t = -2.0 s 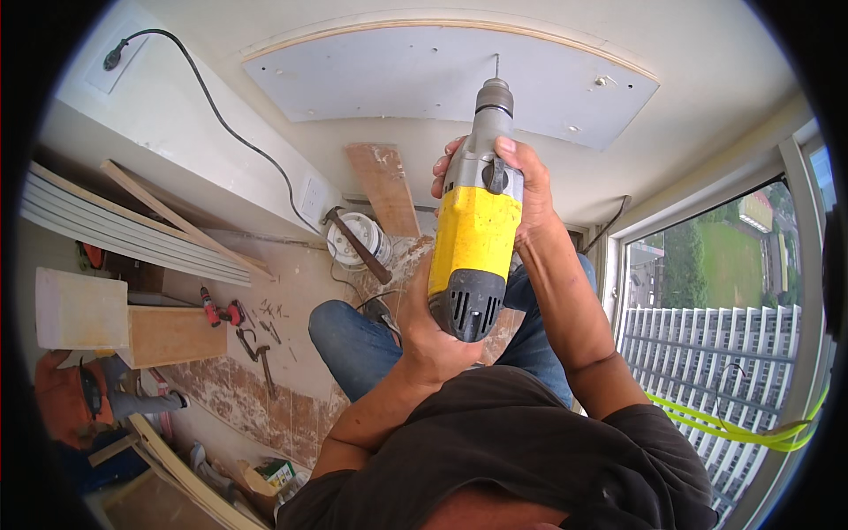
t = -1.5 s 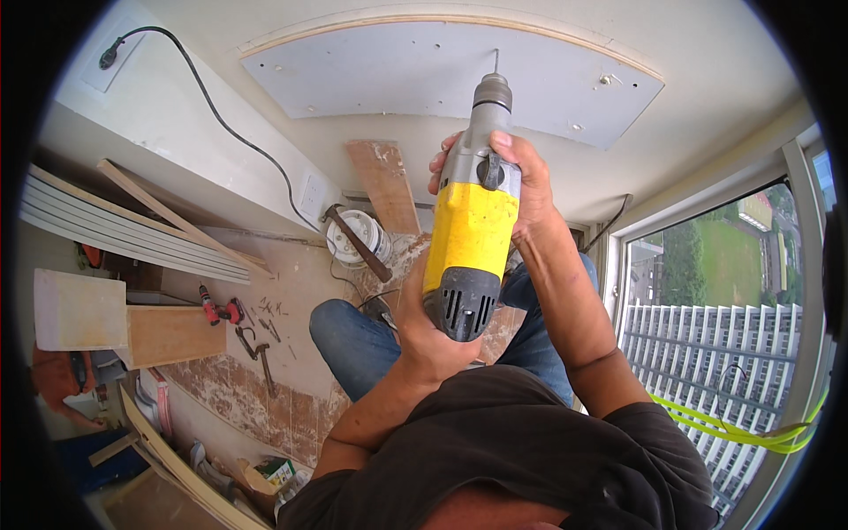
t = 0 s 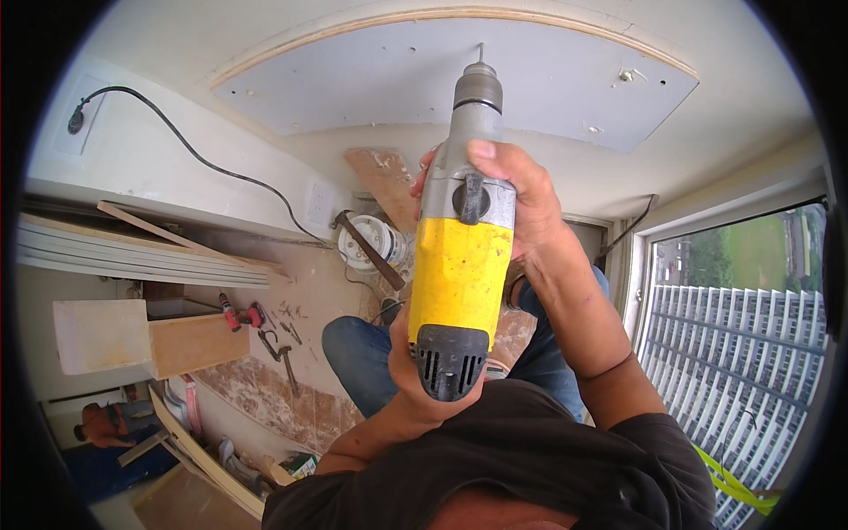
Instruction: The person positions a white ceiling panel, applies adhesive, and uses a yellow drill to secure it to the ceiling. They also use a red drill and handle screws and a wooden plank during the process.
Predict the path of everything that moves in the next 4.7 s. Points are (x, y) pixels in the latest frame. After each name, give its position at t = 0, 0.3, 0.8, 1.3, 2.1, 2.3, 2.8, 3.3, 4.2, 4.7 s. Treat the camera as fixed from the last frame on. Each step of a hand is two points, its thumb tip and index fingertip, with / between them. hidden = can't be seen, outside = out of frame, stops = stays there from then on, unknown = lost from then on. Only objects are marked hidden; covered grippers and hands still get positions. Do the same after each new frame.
yellow corded drill: (464, 245) (460, 242) (458, 241) (460, 242) (453, 240) (458, 235) (459, 232) (458, 229) (454, 225) (456, 218)
left hand: (475, 350)/(428, 301) (472, 352)/(427, 301) (466, 354)/(434, 311) (471, 351)/(457, 314) (471, 351)/(460, 314) (472, 350)/(460, 312) (473, 347)/(461, 310) (472, 346)/(457, 310) (468, 337)/(457, 308) (465, 321)/(471, 309)

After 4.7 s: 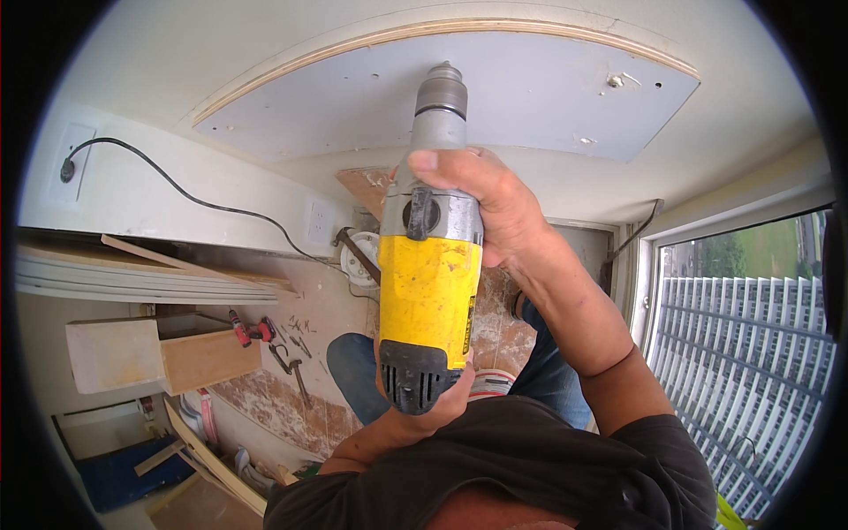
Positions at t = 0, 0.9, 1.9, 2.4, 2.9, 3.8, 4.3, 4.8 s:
yellow corded drill: (431, 254) (427, 251) (438, 255) (432, 273) (459, 322) (458, 303) (453, 312) (453, 312)
left hand: (452, 350)/(457, 339) (457, 348)/(465, 338) (475, 337)/(445, 319) (470, 356)/(432, 331) (476, 386)/(443, 364) (475, 366)/(440, 338) (487, 373)/(430, 341) (473, 365)/(431, 341)
right hand: (414, 160)/(413, 186) (412, 152)/(412, 183) (421, 160)/(415, 177) (417, 188)/(408, 202) (457, 267)/(429, 262) (455, 251)/(430, 253) stops

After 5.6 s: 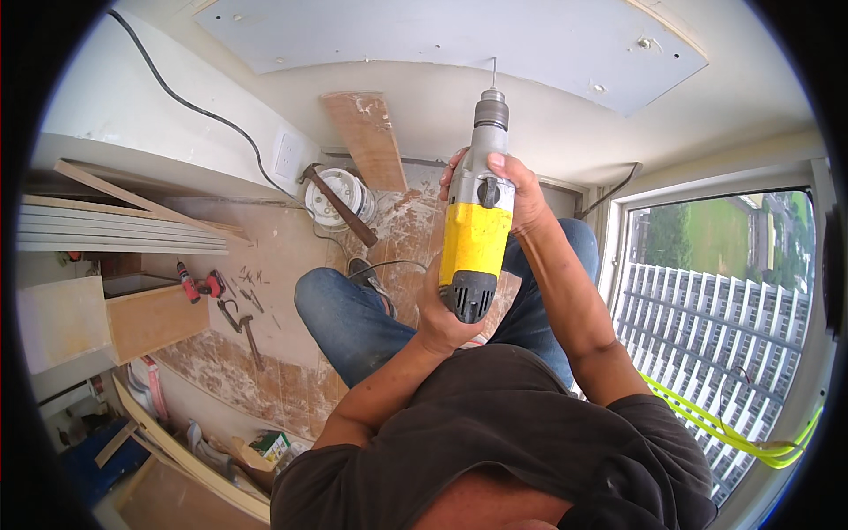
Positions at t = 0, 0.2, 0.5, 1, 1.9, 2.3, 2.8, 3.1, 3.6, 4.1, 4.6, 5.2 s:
left hand: (488, 295)/(448, 252) (488, 296)/(447, 252) (488, 298)/(447, 251) (496, 294)/(455, 249) (494, 282)/(459, 249) (482, 299)/(474, 266) (481, 302)/(475, 270) (480, 302)/(475, 270) (483, 301)/(476, 266) (492, 285)/(482, 258) (488, 287)/(476, 260) (495, 286)/(483, 258)
right hand: (495, 156)/(452, 162) (497, 155)/(453, 161) (497, 154)/(453, 160) (498, 151)/(456, 160) (496, 139)/(455, 151) (496, 140)/(454, 153) (496, 139)/(455, 152) (496, 137)/(455, 151) stops

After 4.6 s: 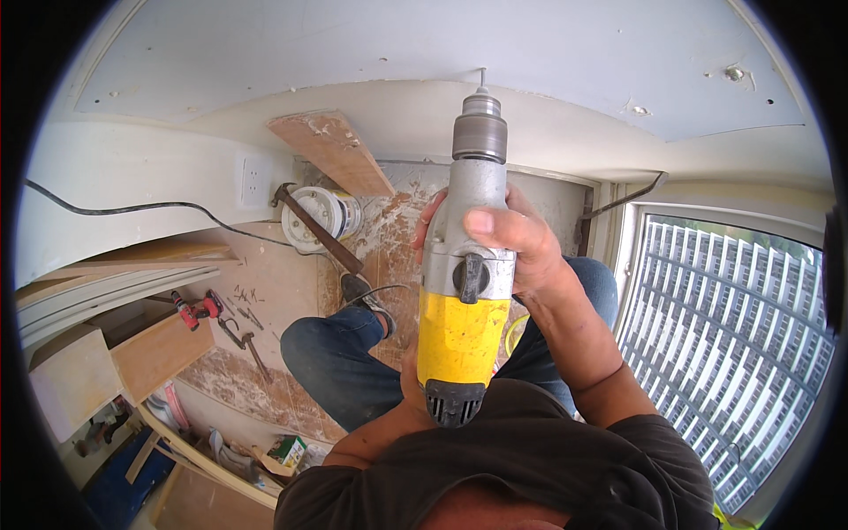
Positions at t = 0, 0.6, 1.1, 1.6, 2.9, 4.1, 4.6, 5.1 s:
yellow corded drill: (466, 294) (467, 296) (466, 298) (469, 301) (463, 291) (463, 287) (467, 288) (462, 254)
left hand: (479, 354)/(463, 330) (486, 357)/(472, 330) (482, 358)/(472, 332) (482, 358)/(475, 332) (474, 373)/(469, 331) (471, 372)/(467, 329) (468, 359)/(462, 323) (478, 330)/(442, 305)
right hand: (468, 219)/(427, 217) (471, 219)/(427, 215) (467, 220)/(429, 216) (475, 224)/(429, 216) (473, 215)/(426, 204) (470, 203)/(426, 196) (476, 201)/(430, 196) (480, 178)/(425, 182)

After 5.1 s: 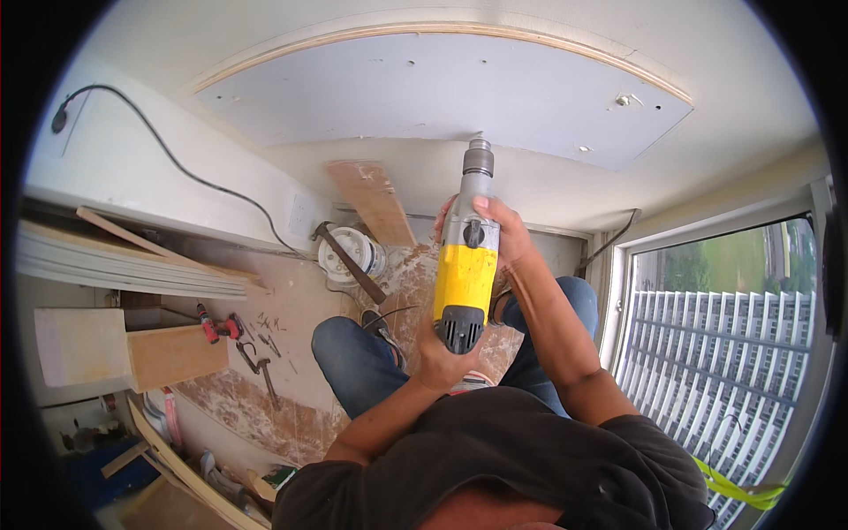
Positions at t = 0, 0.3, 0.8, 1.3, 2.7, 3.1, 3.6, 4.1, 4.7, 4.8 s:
yellow corded drill: (468, 261) (463, 285) (425, 352) (220, 431) (309, 402) (311, 382) (339, 369) (343, 366) (315, 357) (325, 361)
left hand: (480, 331)/(452, 305) (481, 338)/(446, 313) (477, 378)/(431, 346) (285, 457)/(224, 391) (327, 404)/(328, 393) (330, 383)/(332, 371) (363, 378)/(367, 377) (379, 362)/(383, 364) (338, 361)/(347, 361) (340, 366)/(352, 363)
right hand: (479, 201)/(444, 210) (482, 216)/(445, 222) (478, 264)/(435, 261) (144, 403)/(114, 347) (471, 275)/(478, 284) (459, 296)/(463, 305) (452, 307)/(459, 313) (457, 310)/(470, 313) (445, 327)/(454, 328) (448, 327)/(451, 327)

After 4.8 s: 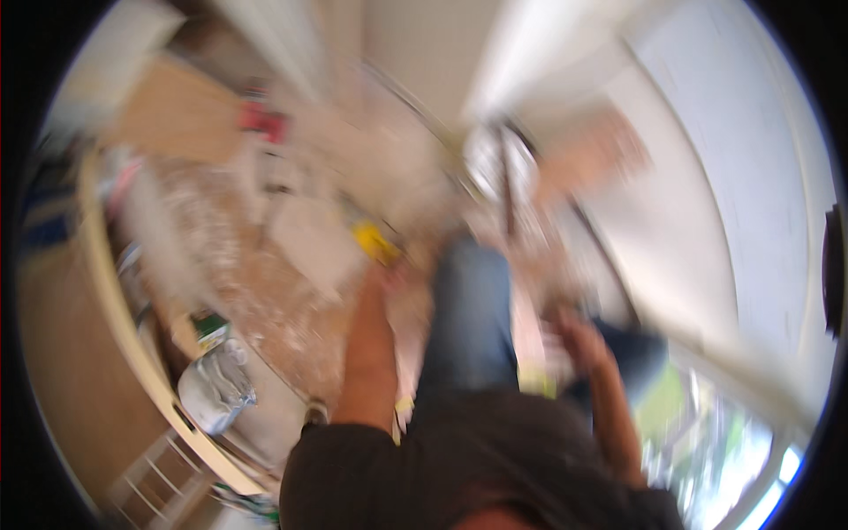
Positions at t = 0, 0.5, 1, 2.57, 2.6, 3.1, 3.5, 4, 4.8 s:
left hand: (368, 247)/(383, 253) (383, 295)/(385, 309) (400, 335)/(395, 346) (399, 367)/(399, 372) (401, 368)/(400, 376) (410, 401)/(408, 410) (392, 410)/(393, 418) (355, 327)/(354, 328) (428, 150)/(407, 134)
right hand: (559, 316)/(544, 311) (557, 272)/(547, 277) (558, 286)/(550, 280) (563, 296)/(556, 292) (561, 295)/(555, 292) (564, 301)/(559, 297) (578, 297)/(574, 299) (683, 329)/(683, 312) (565, 388)/(563, 385)

